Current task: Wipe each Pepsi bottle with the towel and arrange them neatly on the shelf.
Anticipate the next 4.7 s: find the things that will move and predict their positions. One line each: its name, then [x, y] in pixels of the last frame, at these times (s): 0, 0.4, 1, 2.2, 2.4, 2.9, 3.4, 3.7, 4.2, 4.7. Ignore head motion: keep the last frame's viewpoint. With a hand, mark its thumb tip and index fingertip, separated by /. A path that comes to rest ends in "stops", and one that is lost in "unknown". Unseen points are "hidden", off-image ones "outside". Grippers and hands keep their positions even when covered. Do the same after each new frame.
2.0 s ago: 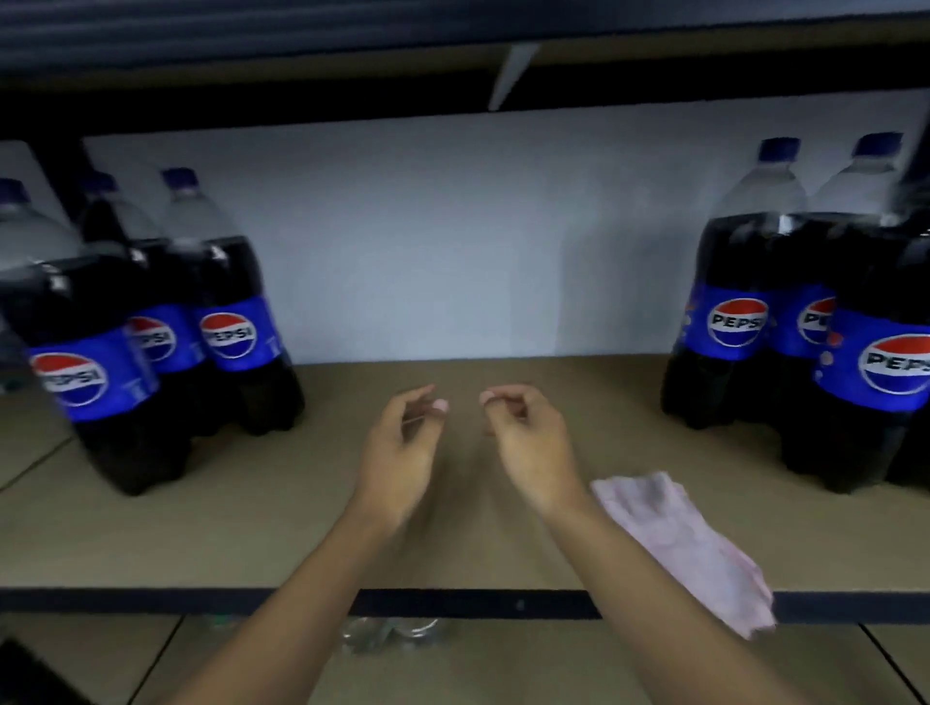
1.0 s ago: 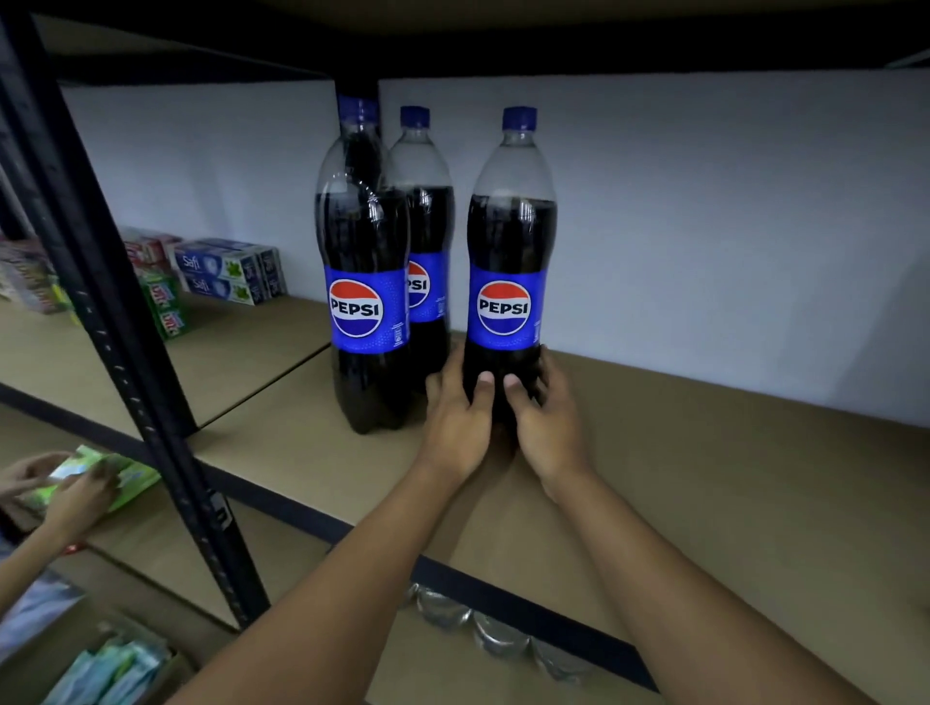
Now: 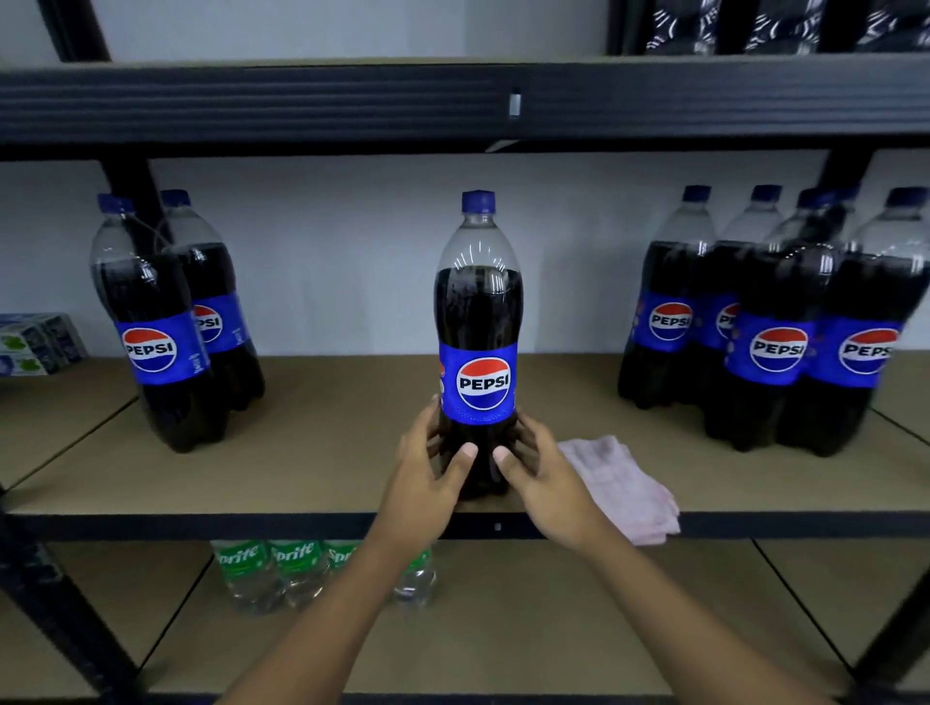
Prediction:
large Pepsi bottle: [480, 346] [504, 353] stops
pale pink towel: [625, 490] [625, 490] [627, 503] [533, 266] [529, 382] [522, 290] [517, 430] [522, 312] [524, 368] [518, 453]
left hand: [469, 449]/[445, 398] [498, 453]/[468, 397] [502, 418]/[468, 359] [490, 345]/[478, 325] [487, 350]/[479, 325] [499, 323]/[486, 320] [499, 317]/[481, 317] [503, 327]/[491, 319] [477, 321]/[476, 326] [502, 335]/[478, 335]
right hand: [498, 455]/[508, 414] [541, 446]/[537, 418] [575, 455]/[564, 444] [499, 278]/[506, 230] [502, 384]/[518, 334] [537, 239]/[541, 194] [534, 391]/[559, 338] [545, 267]/[547, 224] [542, 321]/[555, 267] [528, 418]/[552, 368]

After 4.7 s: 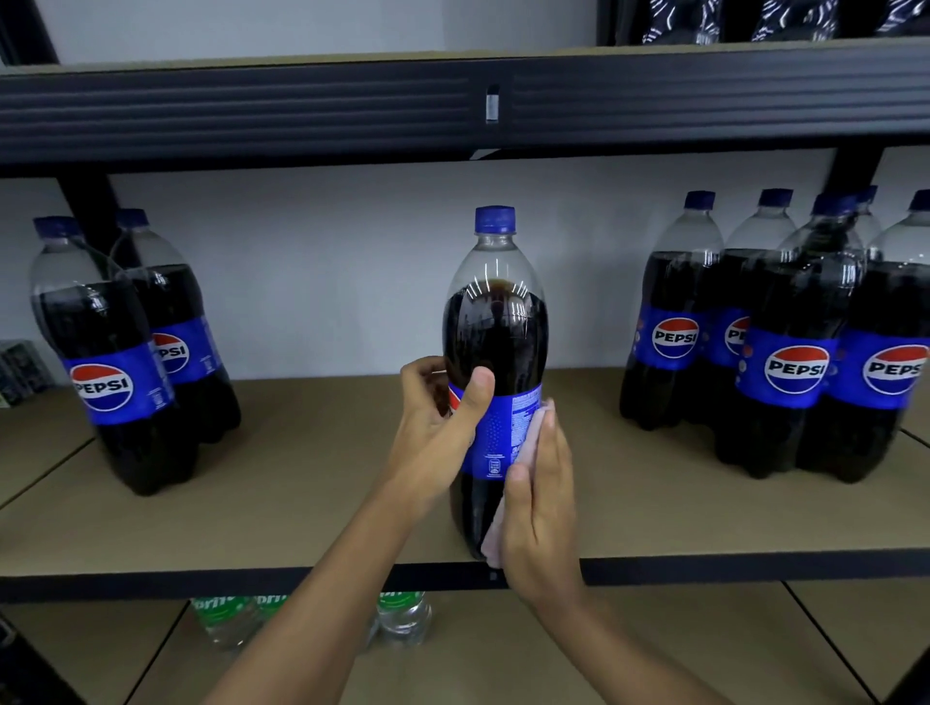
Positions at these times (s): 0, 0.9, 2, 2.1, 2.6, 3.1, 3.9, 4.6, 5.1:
large Pepsi bottle: [496, 384] [495, 386] [490, 391] [494, 390] [492, 395] [492, 394] [486, 397] [484, 399] [489, 392]
pale pink towel: [514, 483] [514, 445] [508, 423] [512, 483] [514, 365] [517, 393] [513, 362] [505, 359] [508, 504]
left hand: [489, 371]/[464, 365] [467, 365]/[464, 368] [458, 373]/[459, 368] [495, 397]/[461, 374] [482, 397]/[466, 377] [505, 413]/[465, 378] [482, 398]/[455, 381] [469, 402]/[463, 380] [487, 410]/[462, 379]
right hand: [522, 461]/[548, 404] [527, 412]/[554, 353] [522, 398]/[546, 336] [524, 456]/[547, 397] [535, 330]/[546, 271] [535, 346]/[555, 283] [534, 316]/[540, 256] [525, 306]/[531, 250] [519, 474]/[543, 414]

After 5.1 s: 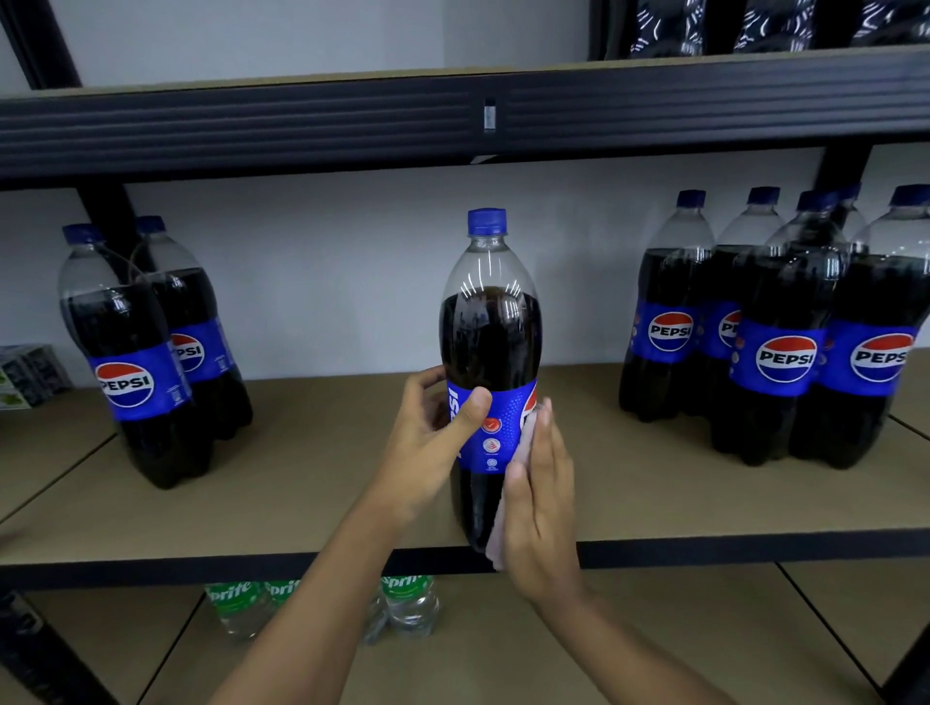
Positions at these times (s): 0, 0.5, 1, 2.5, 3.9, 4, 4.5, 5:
large Pepsi bottle: [491, 382] [493, 380] [494, 383] [497, 395] [499, 389] [499, 386] [506, 351] [619, 332]
pale pink towel: [510, 484] [514, 431] [514, 329] [508, 277] [648, 523] stops
left hand: [489, 398]/[465, 371] [504, 390]/[462, 363] [491, 370]/[468, 355] [486, 372]/[474, 333] [497, 434]/[487, 406] [500, 480]/[469, 426] [494, 451]/[473, 398] [606, 420]/[585, 377]
right hand: [520, 459]/[542, 402] [522, 412]/[550, 352] [532, 297]/[528, 236] [523, 218]/[491, 184] [512, 498]/[535, 431] [513, 491]/[538, 427] [518, 442]/[539, 391] [623, 412]/[643, 373]

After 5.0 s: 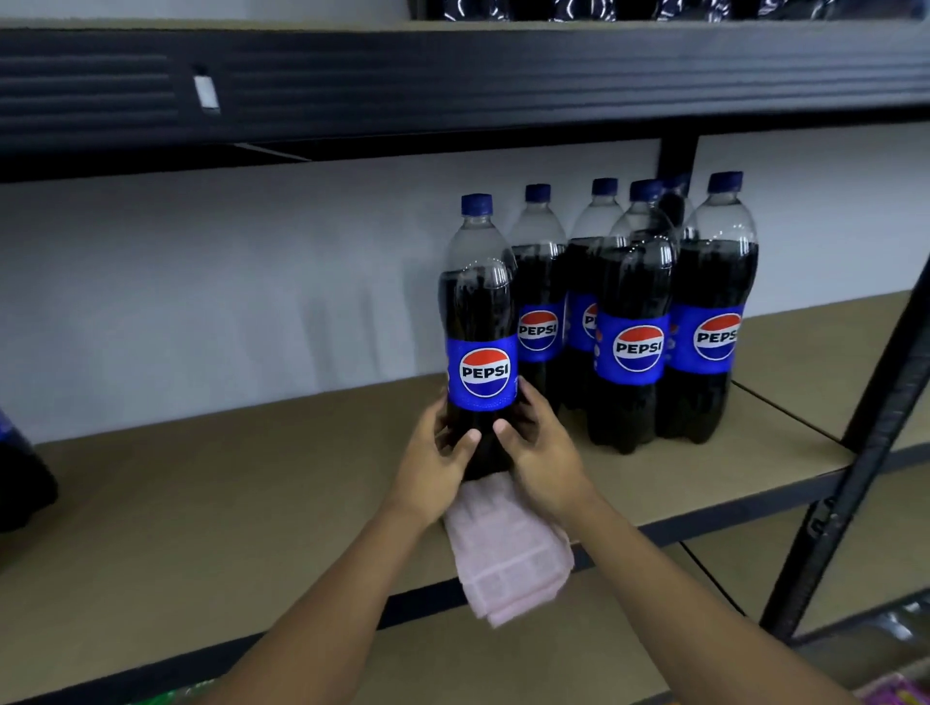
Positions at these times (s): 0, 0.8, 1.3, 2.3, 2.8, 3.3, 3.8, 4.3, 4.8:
large Pepsi bottle: [480, 339] [558, 329] stops
large Pepsi bottle: outside outside outside outside outside [214, 420] [315, 404] [315, 402] [289, 411]
pale pink towel: [504, 547] [504, 547] [504, 547] [504, 547] [504, 547] [504, 547] [504, 547] [503, 562] [232, 381]
left hand: [478, 433]/[455, 389] [557, 418]/[526, 375] [505, 415]/[480, 384] outside outside [224, 531]/[195, 493] [321, 515]/[282, 469] [324, 514]/[287, 454] [255, 397]/[260, 364]
right hand: [494, 423]/[511, 378] [576, 414]/[600, 382] [550, 413]/[556, 396] outside outside [265, 521]/[275, 469] [405, 481]/[405, 457] [450, 513]/[449, 498] [307, 309]/[305, 254]

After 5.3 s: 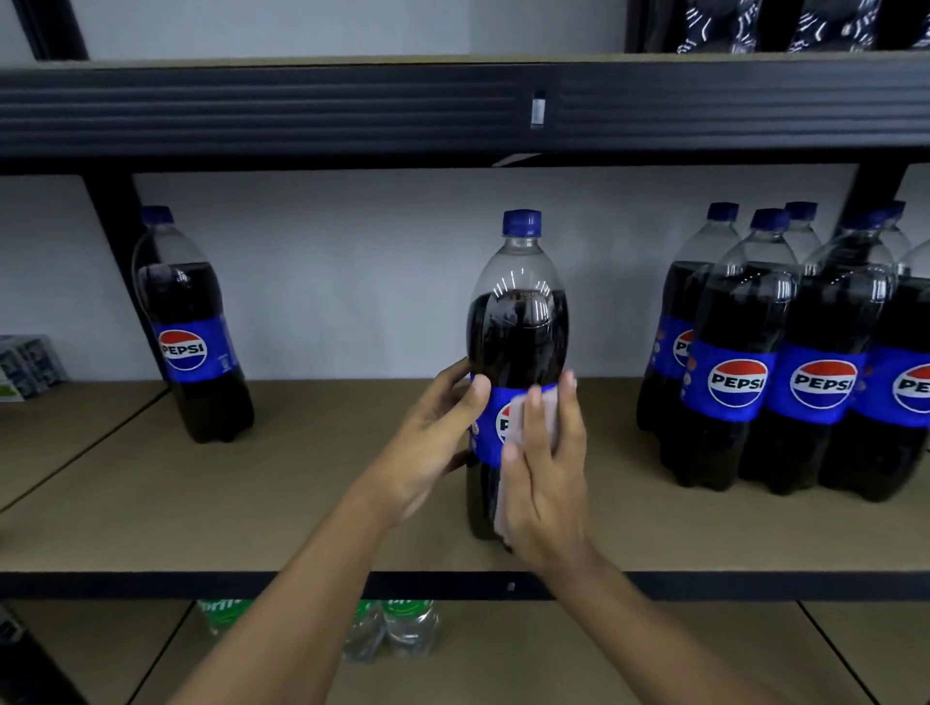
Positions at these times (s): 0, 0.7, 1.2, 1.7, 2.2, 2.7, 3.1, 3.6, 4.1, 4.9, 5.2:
pale pink towel: [520, 443] [544, 398] [537, 493] [546, 360] [553, 362] [528, 493] [530, 364] [535, 365] [521, 468] [532, 403] [530, 412]
left hand: [487, 384]/[497, 367] [496, 388]/[500, 372] [505, 386]/[502, 366] [515, 387]/[488, 369] [511, 384]/[508, 368] [513, 383]/[494, 380] [494, 372]/[477, 369] [501, 388]/[487, 377] [514, 393]/[481, 393] [506, 395]/[487, 394] [504, 394]/[485, 390]
right hand: [517, 440]/[539, 377] [552, 365]/[598, 302] [549, 479]/[581, 419] [566, 328]/[583, 276] [575, 324]/[591, 266] [544, 465]/[572, 404] [554, 332]/[566, 281] [555, 326]/[568, 270] [543, 432]/[564, 382] [553, 369]/[580, 313] [549, 386]/[578, 326]

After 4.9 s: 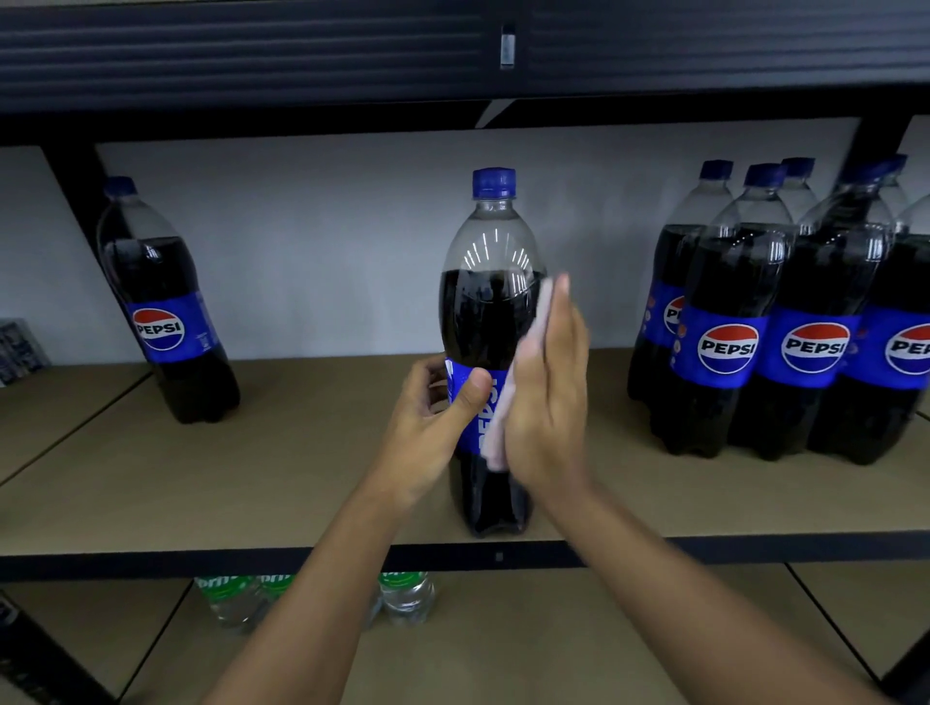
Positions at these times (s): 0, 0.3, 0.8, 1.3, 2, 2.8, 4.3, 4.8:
pale pink towel: [516, 374] [514, 383] [511, 314] [510, 418] [508, 436] [517, 395] [531, 491] [635, 520]
left hand: [488, 366]/[471, 366] [485, 364]/[468, 361] [481, 360]/[475, 373] [469, 374]/[459, 366] [479, 368]/[463, 345] [476, 346]/[455, 308] [477, 389]/[458, 342] [473, 404]/[456, 355]
right hand: [535, 338]/[563, 277] [531, 355]/[561, 291] [532, 275]/[539, 214] [528, 379]/[548, 325] [528, 393]/[551, 340] [537, 351]/[560, 292] [540, 440]/[544, 392] [572, 474]/[578, 460]

